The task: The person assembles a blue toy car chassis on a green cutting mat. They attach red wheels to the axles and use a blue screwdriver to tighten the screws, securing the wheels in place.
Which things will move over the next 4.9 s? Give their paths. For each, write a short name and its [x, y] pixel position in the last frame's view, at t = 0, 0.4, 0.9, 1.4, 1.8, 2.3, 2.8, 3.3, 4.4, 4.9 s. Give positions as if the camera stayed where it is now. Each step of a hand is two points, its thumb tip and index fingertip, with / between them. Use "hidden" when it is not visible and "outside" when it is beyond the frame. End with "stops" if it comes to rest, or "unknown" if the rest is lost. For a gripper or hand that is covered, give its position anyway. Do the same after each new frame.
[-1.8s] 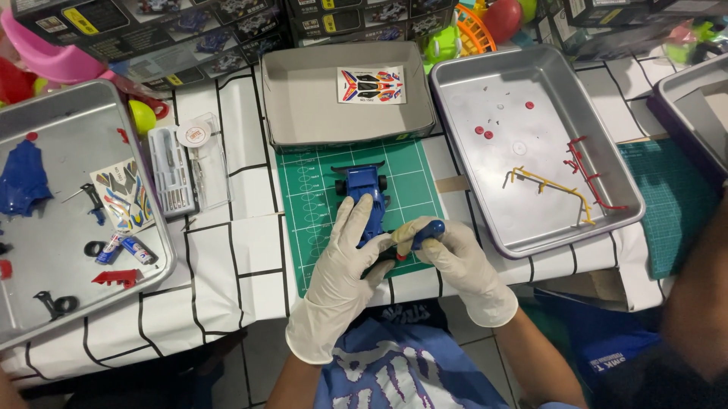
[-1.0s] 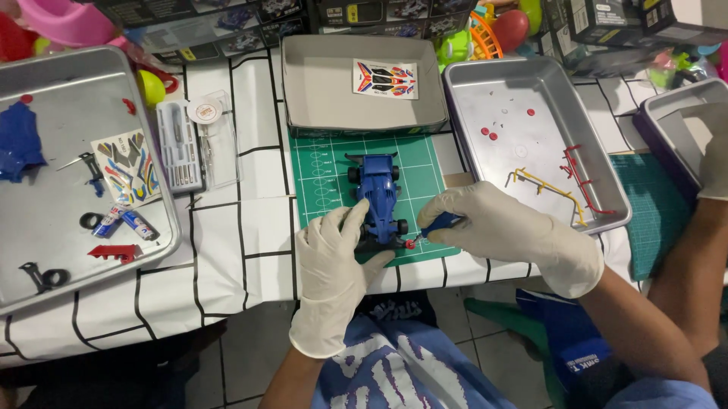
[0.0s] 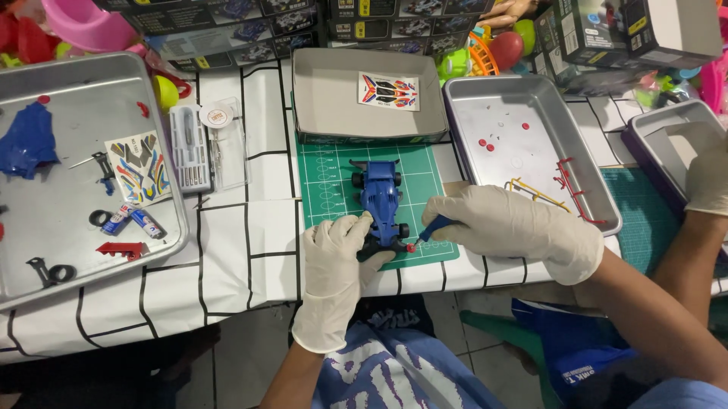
blue screwdriver: [435, 226] [433, 230] [436, 227] [438, 227] [437, 226] [435, 231] [439, 229] [439, 229] [518, 214] [516, 227]
left hand: [404, 257]/[367, 212] [407, 246]/[355, 208] [407, 257]/[366, 216] [400, 257]/[369, 222] [400, 250]/[361, 215] [399, 256]/[372, 224] [399, 255]/[371, 225] [397, 253]/[370, 221] [384, 261]/[356, 213] [363, 259]/[360, 248]
right hand: [435, 232]/[427, 217] [435, 229]/[426, 221] [430, 232]/[428, 220] [443, 232]/[428, 221] [429, 228]/[421, 221] [438, 233]/[433, 229] [445, 236]/[429, 227] [432, 242]/[419, 223] [523, 228]/[521, 217] [533, 172]/[517, 164]

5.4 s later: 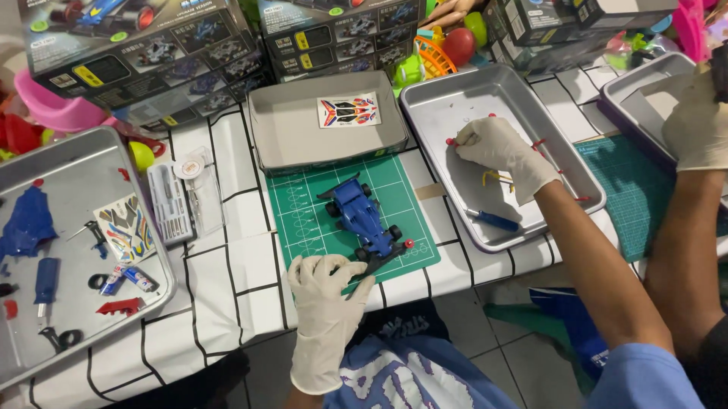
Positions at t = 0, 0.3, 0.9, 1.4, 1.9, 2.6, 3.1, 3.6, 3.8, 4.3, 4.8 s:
small red roller wheel: [462, 144] [465, 143] [472, 139] [394, 271] [391, 267] [393, 268] [392, 269] [393, 269] [391, 270] [393, 268] [399, 266]
left hand: [374, 276]/[364, 269] [375, 279]/[364, 268] [378, 274]/[370, 268] [386, 279]/[384, 267] [388, 280]/[386, 266] [385, 280]/[389, 264] [385, 279]/[385, 264] [389, 277]/[386, 266] [396, 273]/[382, 267] [397, 274]/[381, 268] [390, 271]/[397, 259]
right hand: [465, 149]/[459, 154] [461, 151]/[468, 160] [474, 148]/[466, 133] [397, 276]/[403, 269] [394, 272]/[401, 268] [390, 273]/[395, 266] [396, 270]/[396, 265] [420, 262]/[414, 257] [456, 271]/[443, 270] [526, 160]/[519, 144] [482, 118]/[466, 118]

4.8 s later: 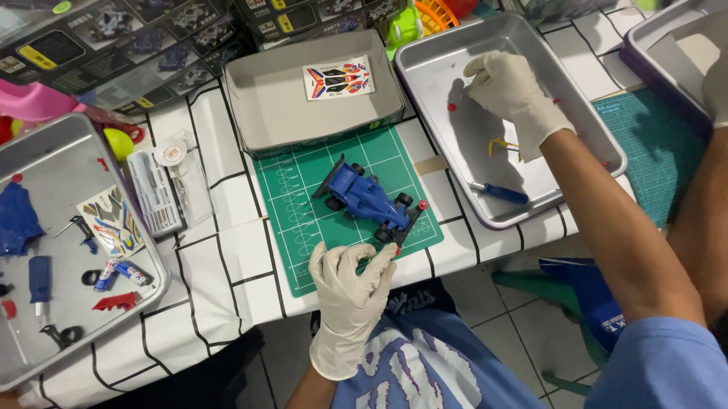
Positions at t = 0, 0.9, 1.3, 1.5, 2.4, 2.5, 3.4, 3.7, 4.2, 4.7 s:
left hand: [388, 256]/[394, 244] [397, 262]/[393, 248] [400, 256]/[393, 247] [400, 255]/[391, 249] [386, 263]/[373, 244] stops
right hand: [487, 78]/[468, 79] [488, 94]/[476, 83] [489, 100]/[479, 86] [488, 111]/[485, 85] [408, 243]/[406, 225] [397, 250]/[393, 234] [393, 255]/[384, 242] stops

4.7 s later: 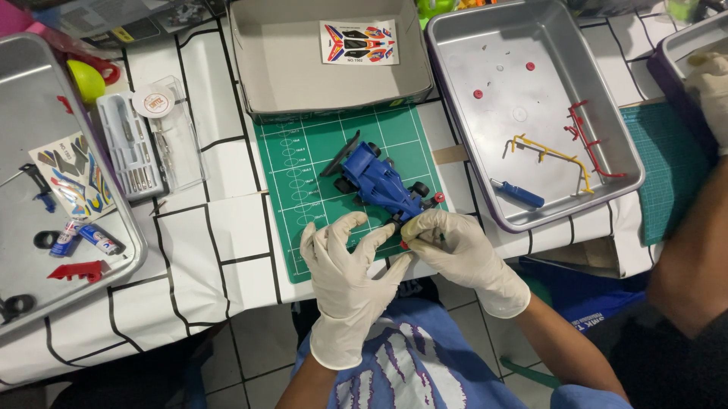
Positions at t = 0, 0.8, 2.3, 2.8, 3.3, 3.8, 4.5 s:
left hand: [408, 246]/[392, 230] [403, 252]/[392, 227] [407, 248]/[389, 219] [407, 253]/[392, 217] [410, 246]/[393, 216] [397, 235]/[390, 216] [391, 237]/[380, 218]
right hand: [406, 243]/[402, 231] [408, 241]/[405, 233] [407, 239]/[405, 244] [406, 239]/[406, 248] [409, 237]/[410, 235] [417, 228]/[421, 216] [395, 234]/[397, 232]

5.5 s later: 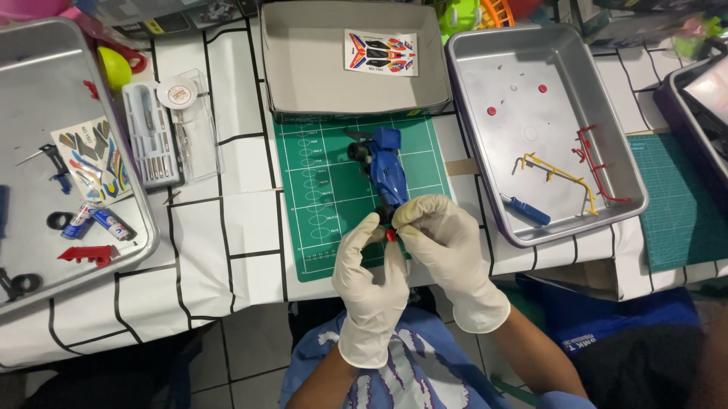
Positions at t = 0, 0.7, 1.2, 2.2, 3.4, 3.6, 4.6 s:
left hand: [391, 238]/[376, 218] [383, 238]/[356, 223] [384, 240]/[356, 223] [387, 245]/[358, 223] [388, 243]/[364, 231] [389, 243]/[365, 232] [389, 244]/[369, 234]
right hand: [400, 226]/[406, 216] [395, 220]/[402, 219] [392, 224]/[400, 221] [398, 229]/[410, 238] [405, 236]/[413, 232] [404, 232]/[414, 228] [403, 237]/[412, 233]

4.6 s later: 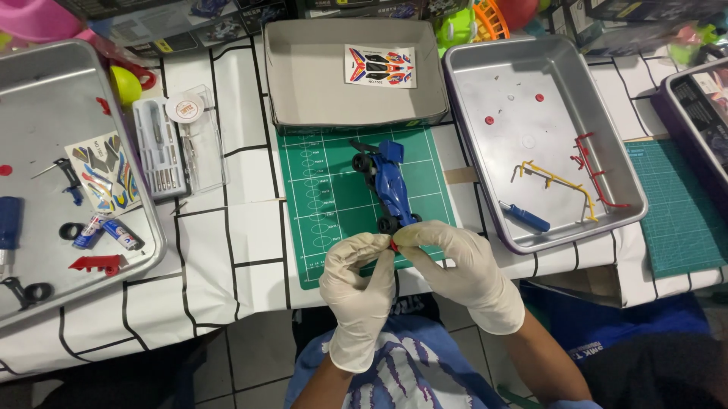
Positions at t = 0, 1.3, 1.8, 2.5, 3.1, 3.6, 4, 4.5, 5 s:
right hand: [403, 243]/[411, 240] [400, 245]/[403, 239] [399, 245]/[396, 232] [407, 245]/[391, 239] [404, 245]/[390, 230] [407, 245]/[394, 225] [407, 246]/[395, 233] [403, 244]/[385, 230] [406, 243]/[389, 226]

